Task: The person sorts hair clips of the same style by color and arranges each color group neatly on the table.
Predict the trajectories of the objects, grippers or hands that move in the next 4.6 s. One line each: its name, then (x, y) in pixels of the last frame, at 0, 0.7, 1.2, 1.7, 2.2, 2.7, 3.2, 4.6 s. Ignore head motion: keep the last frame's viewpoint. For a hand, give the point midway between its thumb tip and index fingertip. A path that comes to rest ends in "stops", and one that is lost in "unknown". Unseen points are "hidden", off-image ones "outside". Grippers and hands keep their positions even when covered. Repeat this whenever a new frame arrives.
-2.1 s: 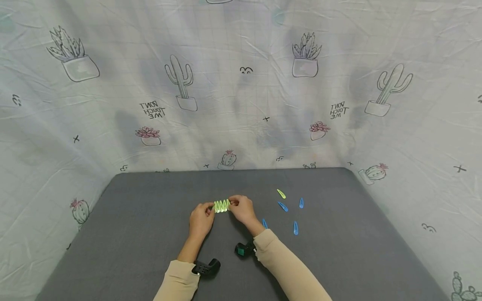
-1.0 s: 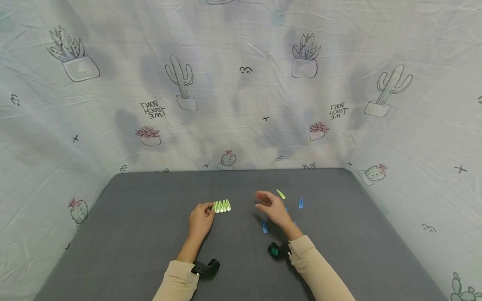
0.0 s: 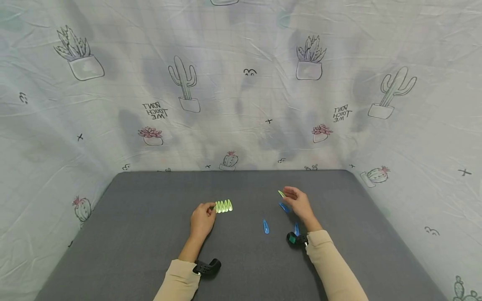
lime green snap hair clip: (282, 194) (282, 194) (282, 194) (283, 194) (278, 193) (266, 200) (249, 203) (234, 205)
right hand: (282, 194) (282, 194) (281, 194) (281, 193) (276, 193) (264, 200) (247, 202) (231, 203)

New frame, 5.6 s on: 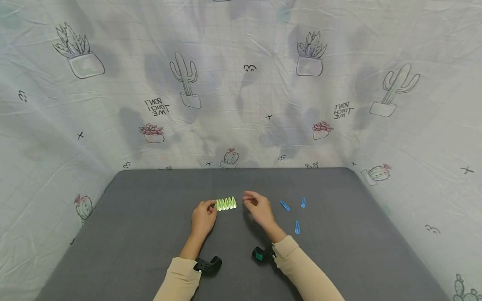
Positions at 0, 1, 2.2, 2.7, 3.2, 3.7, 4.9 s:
blue snap hair clip: (267, 224) (267, 224) (267, 224) (264, 221) (262, 218) (252, 215) (218, 218)
left hand: (214, 206) (253, 212) (265, 224) (263, 222) (260, 219) (248, 215) (212, 217)
right hand: (243, 198) (286, 215) (295, 224) stops

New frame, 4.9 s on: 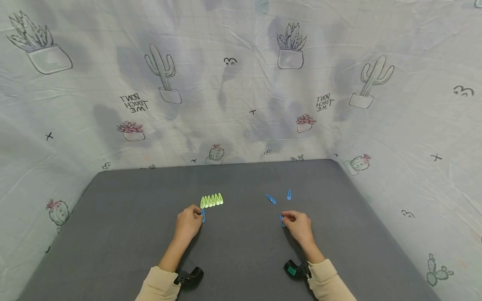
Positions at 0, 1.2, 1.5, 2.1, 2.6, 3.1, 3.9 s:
blue snap hair clip: (282, 220) (281, 217) (280, 217) (261, 214) (229, 214) (210, 216) (206, 216)
right hand: (281, 219) (280, 216) (278, 214) (259, 213) (226, 213) (207, 214) (203, 213)

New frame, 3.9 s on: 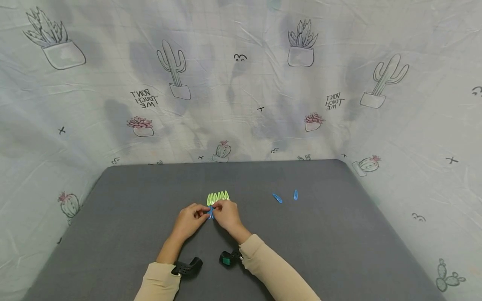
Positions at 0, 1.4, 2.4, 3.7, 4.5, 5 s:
blue snap hair clip: (296, 195) (296, 195) (296, 196) (290, 199) (264, 211) (246, 213)
right hand: (210, 210) (257, 202) (296, 193) (290, 197) (263, 209) (243, 211)

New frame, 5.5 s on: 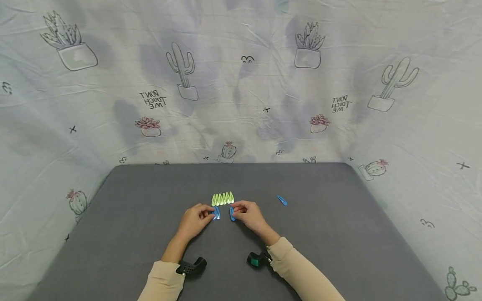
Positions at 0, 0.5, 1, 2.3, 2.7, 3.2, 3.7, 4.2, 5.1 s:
blue snap hair clip: (232, 214) (223, 212) stops
right hand: (229, 212) (220, 210) (219, 210) (230, 208) (248, 205) (269, 203) (281, 198) (281, 198) (279, 201)

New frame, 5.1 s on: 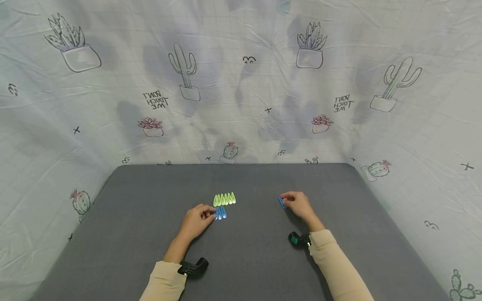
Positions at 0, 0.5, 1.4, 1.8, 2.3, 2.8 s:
blue snap hair clip: (282, 202) (279, 203) (252, 213) (239, 212) (230, 210) (227, 210)
right hand: (281, 201) (278, 201) (250, 211) (235, 211) (226, 207) (225, 207)

